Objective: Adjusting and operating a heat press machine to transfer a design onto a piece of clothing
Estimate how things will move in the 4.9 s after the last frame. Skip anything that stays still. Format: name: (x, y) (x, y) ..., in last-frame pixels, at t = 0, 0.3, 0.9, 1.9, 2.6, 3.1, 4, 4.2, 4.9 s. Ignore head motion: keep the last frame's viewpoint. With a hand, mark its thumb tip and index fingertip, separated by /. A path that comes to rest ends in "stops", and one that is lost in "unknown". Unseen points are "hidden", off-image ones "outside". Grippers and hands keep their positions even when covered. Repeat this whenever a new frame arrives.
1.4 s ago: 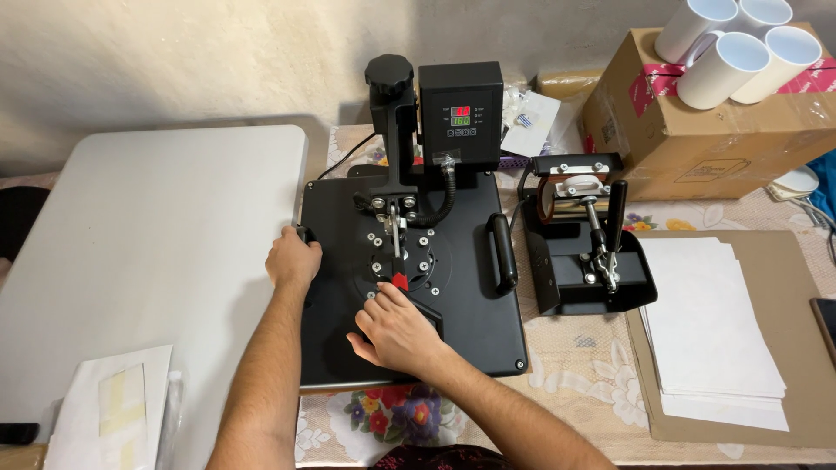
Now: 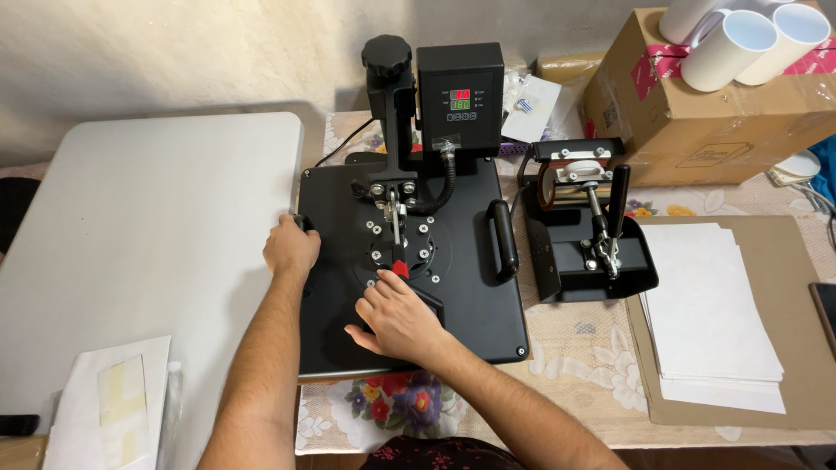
right hand: (348, 327)/(369, 311) (350, 324)/(370, 311) (350, 322)/(371, 312) (351, 322)/(371, 312) (351, 319)/(365, 298) (370, 289)/(410, 242) stops

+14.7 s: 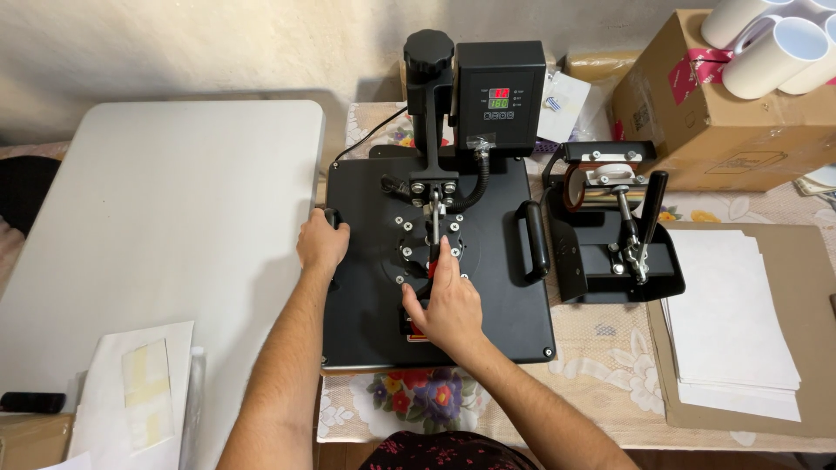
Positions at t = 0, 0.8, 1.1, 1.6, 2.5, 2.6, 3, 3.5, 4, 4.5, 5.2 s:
right hand: (409, 290)/(446, 241) (410, 291)/(447, 241) (409, 291)/(447, 241) (409, 291)/(446, 242) (408, 290)/(444, 241) (408, 291)/(444, 241) (407, 293)/(444, 242) (408, 294)/(446, 242) (409, 291)/(447, 242) (408, 286)/(444, 239) (403, 329)/(403, 317)

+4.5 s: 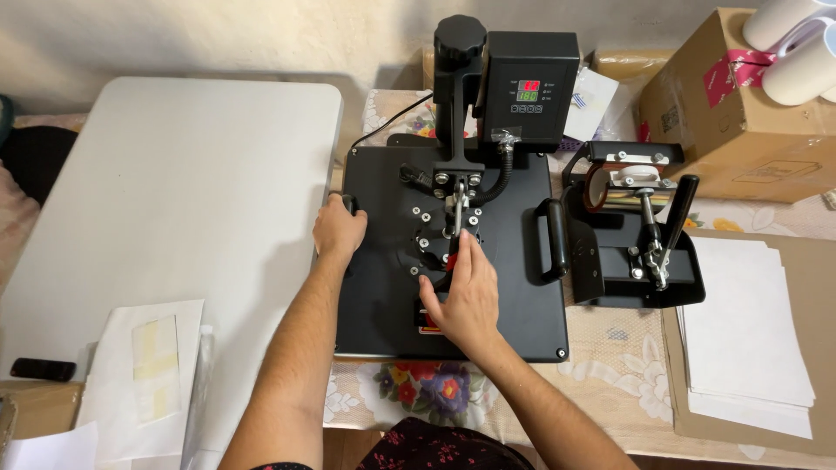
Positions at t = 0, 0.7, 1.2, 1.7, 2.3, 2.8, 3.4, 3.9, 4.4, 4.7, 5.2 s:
right hand: (424, 278)/(464, 231) (416, 321)/(417, 308) (418, 322)/(417, 309) (417, 320)/(417, 308) (416, 322)/(415, 307) (416, 318)/(418, 308) (412, 310)/(421, 308) stops

